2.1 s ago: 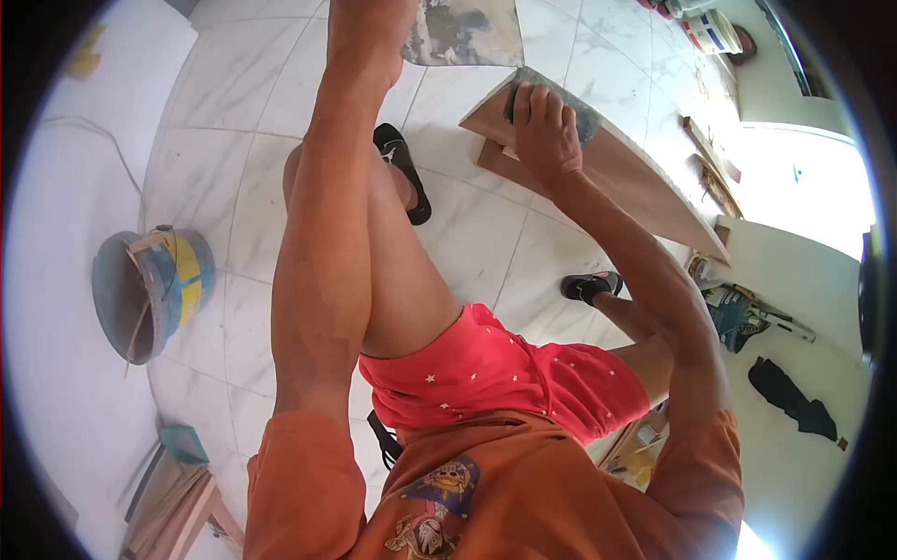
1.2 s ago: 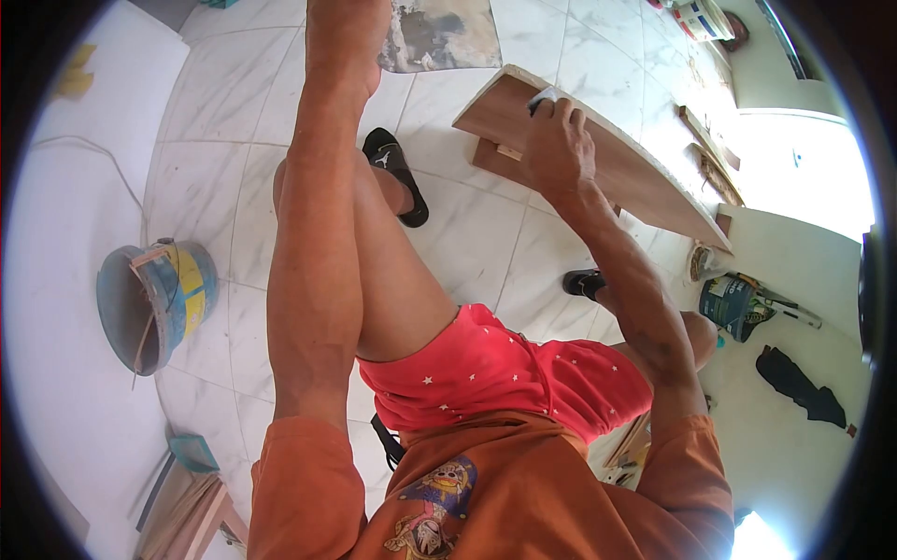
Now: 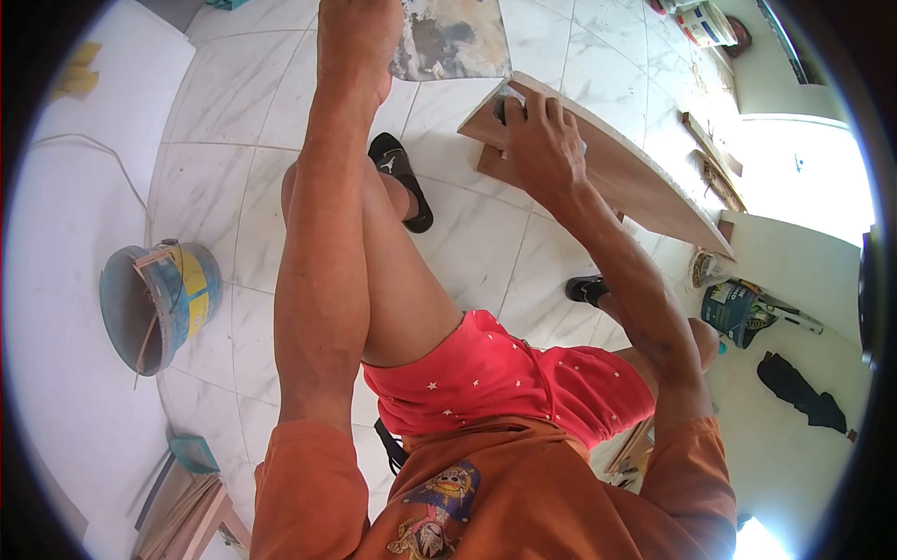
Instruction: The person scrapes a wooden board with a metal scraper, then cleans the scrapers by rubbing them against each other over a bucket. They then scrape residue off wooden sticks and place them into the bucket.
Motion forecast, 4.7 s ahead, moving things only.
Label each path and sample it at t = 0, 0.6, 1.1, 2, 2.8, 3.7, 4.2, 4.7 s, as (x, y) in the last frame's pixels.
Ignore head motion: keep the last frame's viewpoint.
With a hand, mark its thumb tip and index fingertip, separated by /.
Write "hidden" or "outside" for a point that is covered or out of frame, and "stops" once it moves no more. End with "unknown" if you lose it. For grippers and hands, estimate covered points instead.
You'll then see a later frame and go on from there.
dark metal scraper: (530, 116) (560, 132) (562, 125) (561, 117) (593, 126) (579, 129) (579, 124) (596, 141)
right hand: (515, 134)/(518, 105) (540, 139)/(540, 107) (546, 135)/(553, 107) (546, 125)/(551, 101) (585, 144)/(591, 112) (565, 145)/(577, 124) (566, 140)/(573, 114) (586, 158)/(590, 137)

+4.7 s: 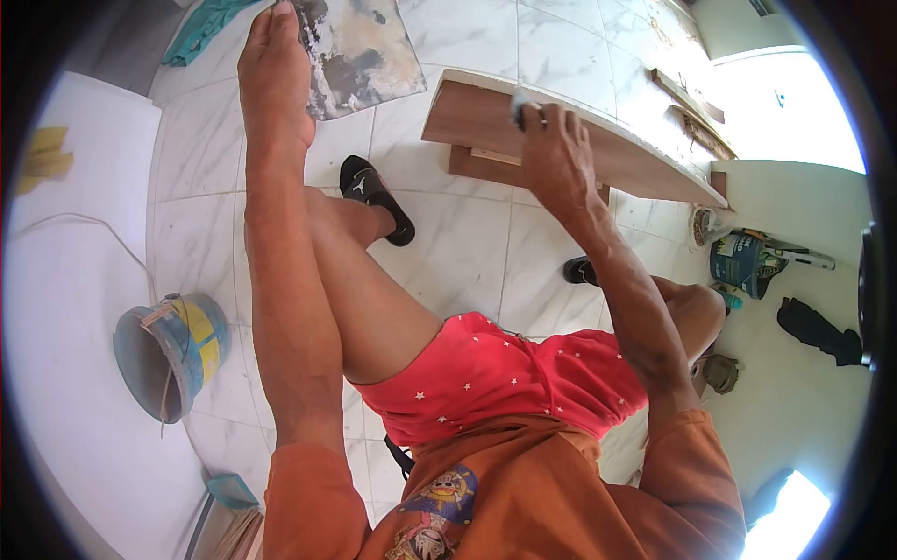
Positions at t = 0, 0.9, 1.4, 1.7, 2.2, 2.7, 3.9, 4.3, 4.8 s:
dark metal scraper: (540, 120) (556, 120) (566, 128) (578, 140) (575, 127) (576, 148) (592, 130) stops
left hand: (284, 8)/(300, 5) (289, 3)/outside (302, 1)/outside (301, 0)/outside (298, 4)/(319, 2) (295, 6)/(314, 5) (298, 3)/(323, 0) stops
right hand: (533, 140)/(533, 118) (549, 140)/(549, 110) (560, 144)/(562, 120) (562, 153)/(564, 122) (554, 142)/(557, 107) (572, 171)/(578, 138) (592, 148)/(588, 118) (594, 149)/(585, 119) (584, 149)/(583, 122)

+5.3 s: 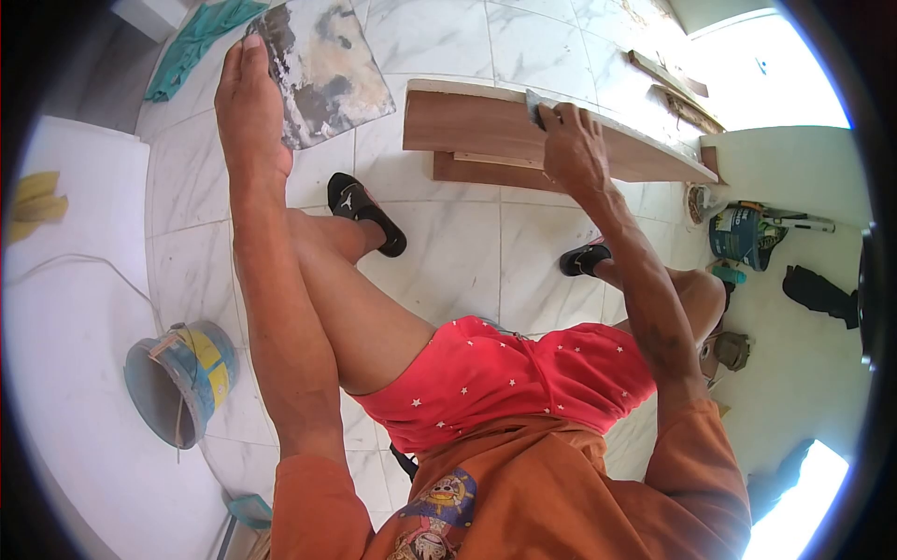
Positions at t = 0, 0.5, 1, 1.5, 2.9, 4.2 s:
dark metal scraper: (552, 116) (555, 117) (557, 136) (561, 123) (554, 117) (534, 118)
right hand: (556, 139)/(543, 108) (555, 139)/(545, 104) (548, 159)/(538, 124) (562, 142)/(557, 117) (562, 139)/(546, 111) (539, 139)/(527, 112)

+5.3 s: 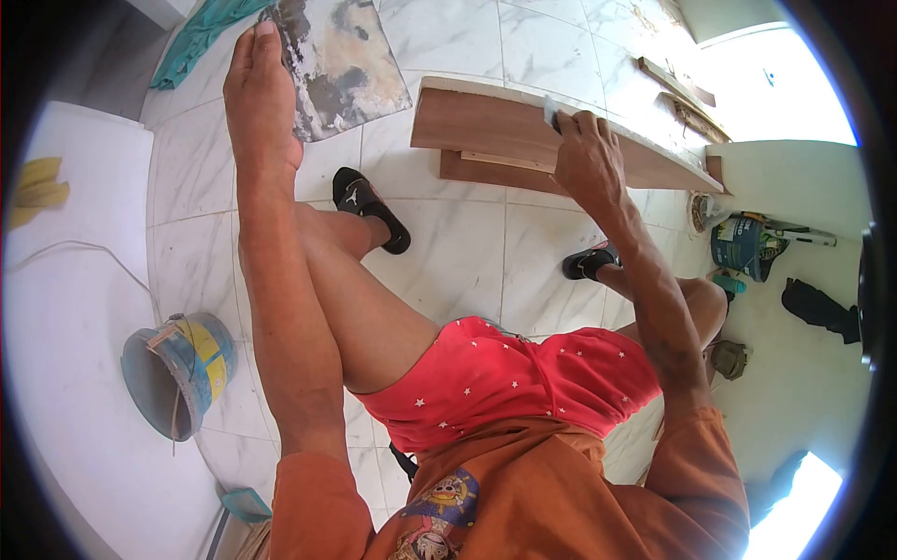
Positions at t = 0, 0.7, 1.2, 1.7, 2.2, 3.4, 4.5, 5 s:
putty-smeared metal scraper: (336, 64) (338, 65) (342, 61) (354, 66) (352, 68) (474, 90) (585, 94) (614, 134)
dark metal scraper: (566, 123) (524, 117) (584, 139) (576, 167) (533, 131) (645, 175) (629, 212) (613, 200)
left hand: (263, 29)/(289, 20) (270, 25)/(293, 19) (278, 21)/(303, 20) (296, 23)/(313, 23) (303, 21)/(314, 23) (449, 35)/(455, 42) (582, 72)/(554, 36) (602, 144)/(605, 105)
right hand: (569, 145)/(562, 114) (528, 141)/(521, 115) (584, 161)/(586, 129) (581, 169)/(581, 158) (534, 131)/(541, 123) (650, 180)/(639, 171) (634, 213)/(627, 206) (622, 198)/(613, 185)

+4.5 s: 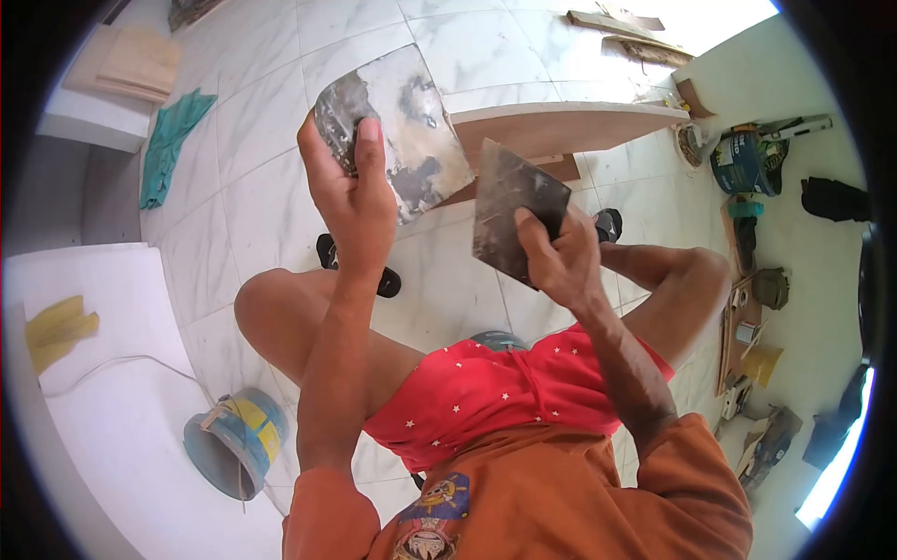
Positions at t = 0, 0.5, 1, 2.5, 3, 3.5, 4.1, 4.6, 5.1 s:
putty-smeared metal scraper: (392, 134) (447, 151) (458, 176) (434, 188) stops
dark metal scraper: (519, 213) (495, 208) (554, 156) (538, 120) (519, 116) (520, 122) (508, 126) (556, 121) (545, 124)
left hand: (368, 122)/(339, 99) (441, 167)/(416, 132) (448, 173)/(446, 153) (431, 155)/(427, 149) unknown
right hand: (522, 213)/(516, 207) (502, 203)/(492, 192) (561, 162)/(551, 152) (541, 131)/(535, 115) (530, 131)/(517, 112) (524, 139)/(522, 120) (515, 145)/(510, 127) (561, 139)/(558, 115) (547, 142)/(545, 119)

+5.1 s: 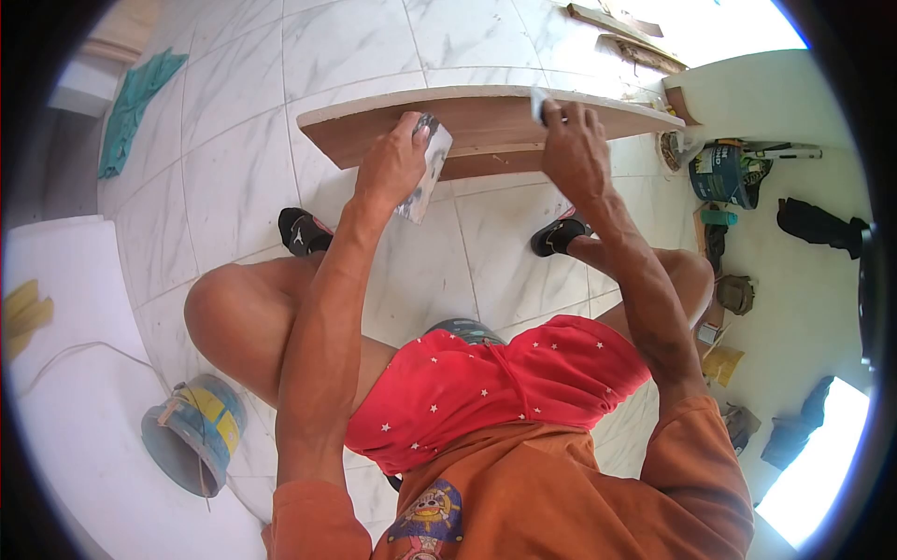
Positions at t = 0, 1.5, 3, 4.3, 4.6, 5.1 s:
dark metal scraper: (552, 112) (553, 118) (572, 127) (581, 133) (587, 129) (525, 183)
left hand: (425, 129)/(417, 119) (427, 129)/(419, 118) (426, 129)/(419, 119) (425, 132)/(420, 120) (426, 133)/(423, 121) (409, 139)/(414, 137)
right hand: (552, 132)/(552, 107) (554, 134)/(554, 109) (557, 136)/(568, 107) (563, 139)/(573, 116) (569, 138)/(580, 108) (528, 182)/(519, 165)

